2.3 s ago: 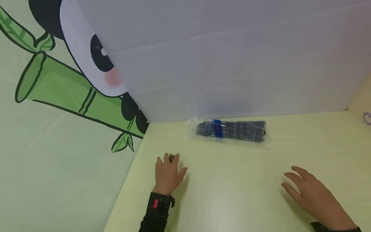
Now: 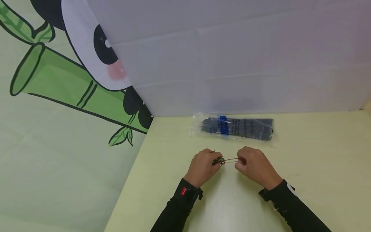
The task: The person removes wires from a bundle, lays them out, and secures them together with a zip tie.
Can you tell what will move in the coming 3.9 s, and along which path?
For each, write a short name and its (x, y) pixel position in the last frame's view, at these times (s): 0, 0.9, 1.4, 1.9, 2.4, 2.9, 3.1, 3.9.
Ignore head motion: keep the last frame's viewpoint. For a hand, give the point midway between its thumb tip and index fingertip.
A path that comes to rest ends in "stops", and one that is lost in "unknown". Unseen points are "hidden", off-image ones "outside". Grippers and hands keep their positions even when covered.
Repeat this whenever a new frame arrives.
tangled bundle of colored wires: (219, 160) (205, 156) (199, 155) (197, 158) (195, 157) (192, 157) (191, 159) hidden
thin dark wire: (231, 160) (227, 162) (232, 160) (228, 160) (228, 159) (228, 157) (230, 157) (235, 171)
left hand: (214, 161) (199, 154) (193, 154) (191, 155) (188, 155) (185, 155) (182, 156) (191, 156)
right hand: (237, 162) (239, 168) (248, 164) (247, 166) (248, 164) (254, 159) (260, 159) (268, 159)

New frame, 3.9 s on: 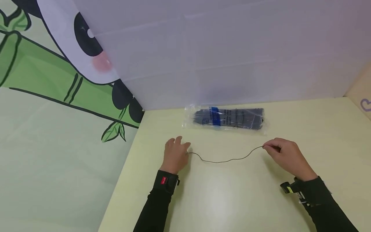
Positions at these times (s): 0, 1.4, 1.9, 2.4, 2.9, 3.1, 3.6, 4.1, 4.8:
thin dark wire: (226, 161) (231, 149) (229, 155) (242, 143) (242, 145) (242, 146) (239, 146) (239, 156) (234, 153)
left hand: (183, 148) (177, 151) (170, 158) (176, 160) (223, 161) (218, 162) (210, 152) (197, 153) (178, 153)
right hand: (258, 148) (274, 149) (273, 161) (270, 163) (262, 162) (263, 161) (260, 157) (266, 155) (277, 155)

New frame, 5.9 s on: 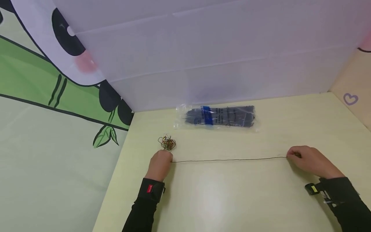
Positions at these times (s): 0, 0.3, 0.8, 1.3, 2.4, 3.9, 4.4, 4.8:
tangled bundle of colored wires: (168, 143) (168, 143) (168, 143) (168, 143) (194, 145) (179, 145) (172, 147) (168, 148)
thin dark wire: (230, 160) (232, 160) (233, 158) (241, 149) stops
thin dark wire: hidden hidden hidden hidden hidden (207, 142) (211, 138) (214, 135)
left hand: (162, 162) (166, 162) (168, 161) (164, 154) (190, 143) (170, 143) (162, 144) (157, 146)
right hand: (280, 158) (281, 161) (278, 163) (273, 164) (228, 149) (222, 144) (237, 137) (243, 134)

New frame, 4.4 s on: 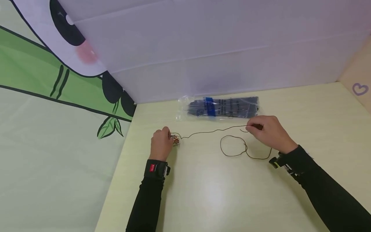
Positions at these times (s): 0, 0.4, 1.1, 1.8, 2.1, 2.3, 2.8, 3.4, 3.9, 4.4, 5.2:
tangled bundle of colored wires: (174, 139) (170, 140) (182, 141) (175, 140) (172, 139) (172, 142) hidden hidden hidden hidden (163, 138)
thin dark wire: (213, 131) (216, 128) (215, 136) (214, 130) (216, 131) (217, 132) (222, 130) (228, 128) (230, 128) (232, 131) (245, 145)
left hand: (164, 137) (159, 138) (177, 137) (172, 134) (163, 136) (164, 137) (161, 137) (160, 136) (159, 136) (170, 135) (211, 146)
right hand: (240, 129) (247, 126) (240, 132) (241, 134) (249, 133) (254, 134) (268, 131) (281, 125) (286, 125) (282, 130) (281, 145)

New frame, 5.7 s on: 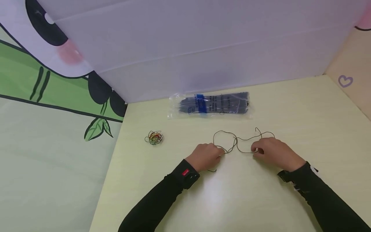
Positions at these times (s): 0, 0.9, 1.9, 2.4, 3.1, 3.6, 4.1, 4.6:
tangled bundle of colored wires: (154, 137) (154, 137) (154, 137) (154, 137) (154, 137) (154, 137) (159, 136) (165, 133)
thin dark wire: (236, 137) (235, 141) (230, 147) (230, 145) (234, 142) (218, 160) stops
thin dark wire: (235, 143) (229, 144) (229, 148) (232, 151) (230, 154) stops
left hand: (214, 156) (193, 143) (181, 146) (181, 144) (186, 145) (188, 145) (151, 132) (158, 130)
right hand: (249, 156) (262, 153) (266, 150) (269, 146) (257, 146) (255, 148) (254, 145) (240, 140)

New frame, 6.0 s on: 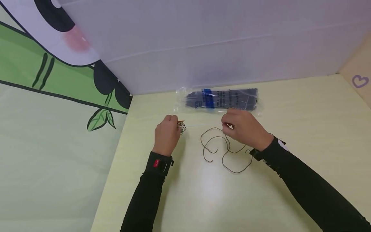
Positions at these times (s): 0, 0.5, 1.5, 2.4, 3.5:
tangled bundle of colored wires: (181, 127) (179, 121) hidden (170, 126) hidden
thin white wire: (204, 124) (214, 111) (250, 98) (238, 108) (238, 117)
left hand: (172, 125) (169, 120) (167, 121) (209, 112) (181, 121)
right hand: (220, 127) (244, 110) (266, 100) (256, 111) (283, 119)

